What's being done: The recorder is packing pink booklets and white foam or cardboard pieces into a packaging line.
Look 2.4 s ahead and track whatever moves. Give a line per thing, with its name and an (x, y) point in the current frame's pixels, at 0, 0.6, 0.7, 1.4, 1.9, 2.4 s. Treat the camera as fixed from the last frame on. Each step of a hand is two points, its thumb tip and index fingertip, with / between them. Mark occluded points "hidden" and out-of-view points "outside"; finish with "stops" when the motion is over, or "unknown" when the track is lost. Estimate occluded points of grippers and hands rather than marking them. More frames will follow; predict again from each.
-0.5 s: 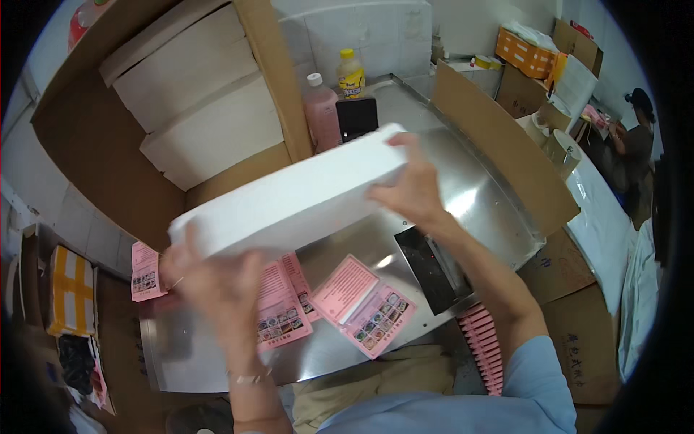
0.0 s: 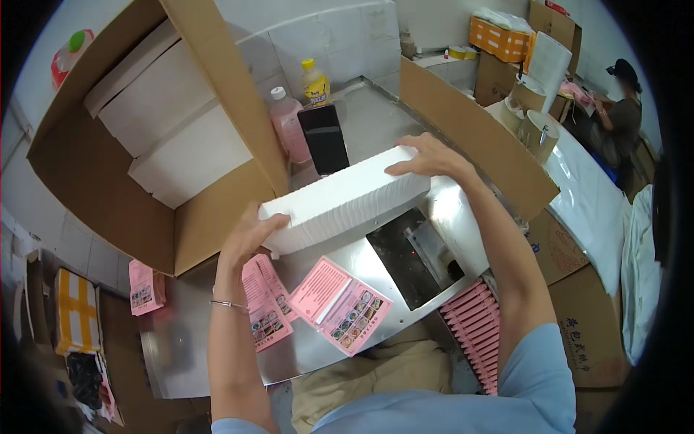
stack of white paper pieces: (345, 200) (325, 207) (316, 215) (315, 211) (305, 220) (312, 222)
small stack of white paper pieces: hidden hidden (400, 173) (455, 150) stops
left hand: (280, 222)/(259, 209) (283, 259)/(257, 245) (278, 261)/(247, 241) (279, 238)/(247, 215) (297, 218)/(258, 217) (312, 226)/(301, 216)
right hand: (395, 172)/(404, 146) (390, 206)/(397, 180) (403, 199)/(411, 174) (356, 223)/(357, 191) (349, 231)/(344, 195) (385, 202)/(371, 184)

